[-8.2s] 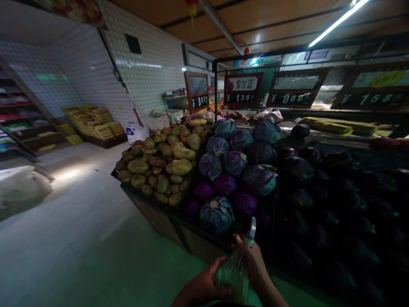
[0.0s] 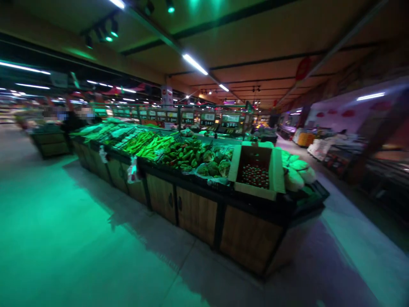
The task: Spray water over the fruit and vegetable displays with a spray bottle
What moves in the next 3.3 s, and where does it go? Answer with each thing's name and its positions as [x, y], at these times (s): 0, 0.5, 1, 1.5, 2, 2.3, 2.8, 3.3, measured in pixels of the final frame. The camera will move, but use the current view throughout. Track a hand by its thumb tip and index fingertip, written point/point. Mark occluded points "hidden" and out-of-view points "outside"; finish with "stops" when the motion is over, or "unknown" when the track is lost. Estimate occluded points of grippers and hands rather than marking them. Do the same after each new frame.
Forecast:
clear spray bottle: hidden hidden [260, 216] [244, 195] [247, 190] [262, 190] [249, 182] [256, 178]

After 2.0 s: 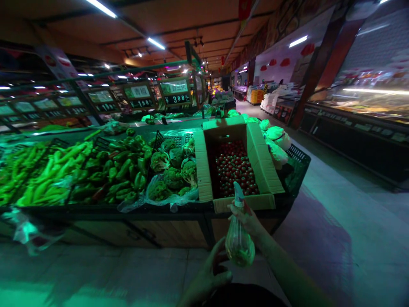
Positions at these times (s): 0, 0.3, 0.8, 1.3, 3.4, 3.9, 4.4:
clear spray bottle: [239, 234] [264, 224] [237, 212] [244, 198] hidden [123, 251] [160, 237]
left hand: [231, 277]/[228, 238] [258, 263]/[254, 225] [231, 245]/[226, 220] [234, 225]/[231, 205] unknown
right hand: [230, 207]/[232, 204] [259, 196]/[260, 195] [224, 188]/[227, 188] [236, 170]/[237, 175] unknown

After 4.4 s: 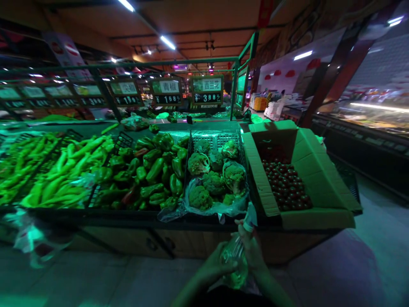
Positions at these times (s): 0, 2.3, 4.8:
clear spray bottle: [237, 258] [233, 199] hidden
left hand: [236, 266]/[234, 246] [232, 201]/[228, 196] unknown
right hand: [238, 226]/[235, 222] [230, 174]/[231, 175] unknown

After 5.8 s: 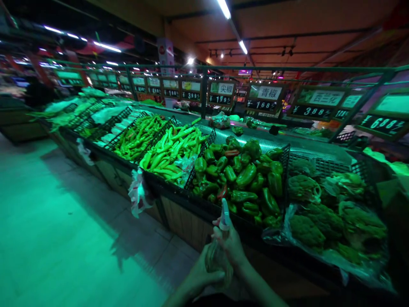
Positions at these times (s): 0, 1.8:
clear spray bottle: [219, 256] [211, 196]
right hand: [214, 226]/[216, 222] [204, 177]/[208, 180]

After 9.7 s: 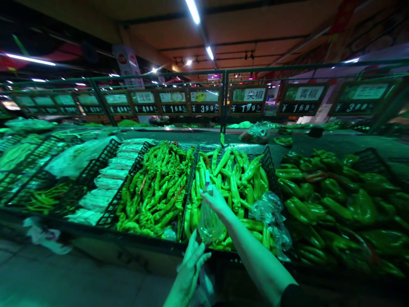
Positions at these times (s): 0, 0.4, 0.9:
clear spray bottle: [210, 216] [264, 224] [262, 215]
left hand: [202, 241]/[196, 229] [255, 247]/[248, 224] [256, 237]/[250, 219]
right hand: [199, 191]/[205, 192] [264, 193]/[264, 195] [259, 185]/[262, 185]

